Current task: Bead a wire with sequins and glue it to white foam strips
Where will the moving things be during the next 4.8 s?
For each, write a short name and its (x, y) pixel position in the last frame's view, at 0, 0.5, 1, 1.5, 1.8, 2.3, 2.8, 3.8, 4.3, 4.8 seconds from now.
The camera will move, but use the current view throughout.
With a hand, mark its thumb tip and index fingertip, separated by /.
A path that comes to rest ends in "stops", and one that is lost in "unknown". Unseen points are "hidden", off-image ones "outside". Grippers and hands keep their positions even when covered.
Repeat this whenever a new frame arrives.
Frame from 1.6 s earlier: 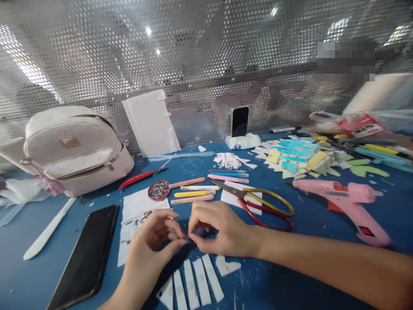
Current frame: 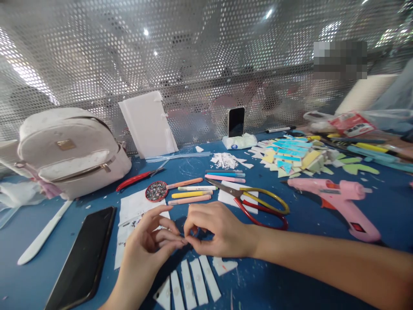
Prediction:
thin beaded wire: (187, 243) (187, 243) (185, 241) (190, 240) (189, 241) (190, 239) (185, 229) (189, 224) (184, 228) (184, 227)
left hand: (180, 237)/(169, 208) (180, 237)/(170, 209) (181, 236)/(172, 209) (176, 229)/(169, 209) (179, 232)/(174, 211) (176, 232)/(172, 212) (172, 228)/(167, 209) (175, 220)/(179, 227) (174, 230)/(174, 229) (176, 232)/(174, 229)
right hand: (189, 236)/(190, 239) (190, 235)/(190, 240) (187, 237)/(189, 239) (186, 229)/(189, 232) (186, 232)/(186, 235) (187, 227)/(189, 229) (182, 234)/(182, 227) (192, 199)/(194, 205) (190, 226)/(192, 231) (190, 226)/(193, 233)

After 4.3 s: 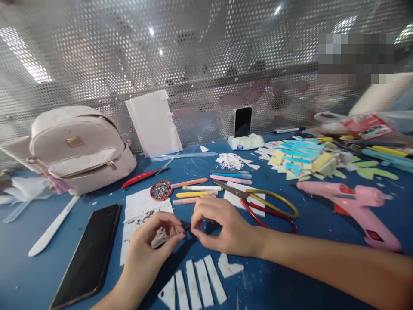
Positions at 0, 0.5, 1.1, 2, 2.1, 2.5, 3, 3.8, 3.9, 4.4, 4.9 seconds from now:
thin beaded wire: (190, 228) (190, 227) (189, 228) (194, 216) (192, 224) (192, 237) (192, 237) (194, 242) (195, 244) (196, 240) (196, 240)
left hand: (180, 231)/(179, 229) (182, 233)/(179, 229) (183, 233)/(181, 229) (188, 242)/(189, 248) (186, 239)/(188, 243) (182, 233)/(181, 237) (180, 237)/(184, 244) (180, 241)/(185, 253) (177, 237)/(182, 246) (150, 210)/(149, 210) (141, 214)/(139, 219)
right hand: (196, 227)/(198, 233) (196, 227)/(199, 235) (195, 229)/(198, 235) (200, 212)/(198, 214) (197, 218)/(191, 218) (189, 232)/(190, 232) (189, 223)/(190, 226) (189, 231)/(184, 234) (188, 241)/(185, 238) (189, 222)/(191, 227) (190, 225)/(191, 229)

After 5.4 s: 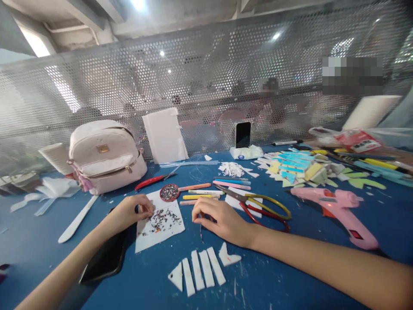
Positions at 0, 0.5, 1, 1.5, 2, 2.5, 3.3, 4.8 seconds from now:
thin beaded wire: (201, 231) (201, 230) (201, 231) (201, 231) (191, 230) (191, 231) (191, 229) (192, 233)
left hand: (152, 213)/(152, 216) (151, 211)/(151, 214) (152, 212)/(155, 215) (159, 204)/(158, 208) (181, 233)/(180, 231) (182, 233)/(182, 228) (183, 231)/(182, 225) (185, 235)/(187, 222)
right hand: (195, 218)/(196, 222) (196, 218)/(197, 222) (195, 219)/(196, 223) (196, 218)/(196, 222) (197, 225)/(196, 229) stops

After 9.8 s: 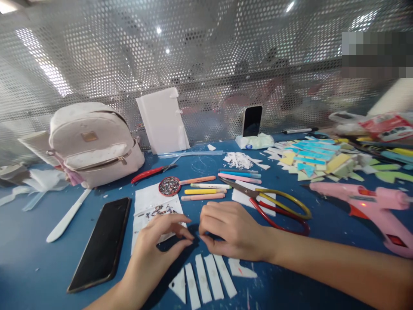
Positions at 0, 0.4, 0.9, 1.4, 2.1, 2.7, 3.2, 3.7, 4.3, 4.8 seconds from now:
thin beaded wire: (197, 237) (197, 240) (197, 242) (197, 242) (197, 242) (197, 242) (205, 236) (206, 234) (211, 226) (211, 225)
left hand: (185, 237)/(188, 223) (187, 238)/(190, 222) (188, 238)/(192, 218) (189, 238)/(192, 218) (189, 239)/(192, 219) (194, 238)/(197, 225) (195, 244)/(202, 224) (201, 260)/(215, 262) (165, 213)/(173, 207) (171, 214)/(172, 219)
right hand: (204, 228)/(206, 234) (201, 235)/(203, 237) (201, 232)/(205, 238) (200, 232)/(204, 238) (201, 231)/(203, 237) (199, 237)/(200, 238) (203, 228)/(205, 231) (202, 223)/(202, 229) (202, 208)/(205, 213) (203, 206)/(206, 211)

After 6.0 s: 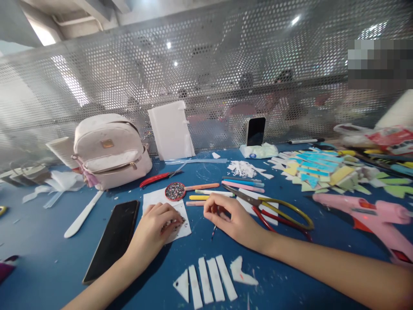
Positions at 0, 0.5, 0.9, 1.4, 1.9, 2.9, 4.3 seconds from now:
left hand: (177, 218)/(182, 224) (178, 220)/(179, 226) (171, 218)/(173, 222) (160, 204)/(160, 207) (160, 207)/(162, 206) (160, 209)/(165, 204) (164, 210)/(165, 200)

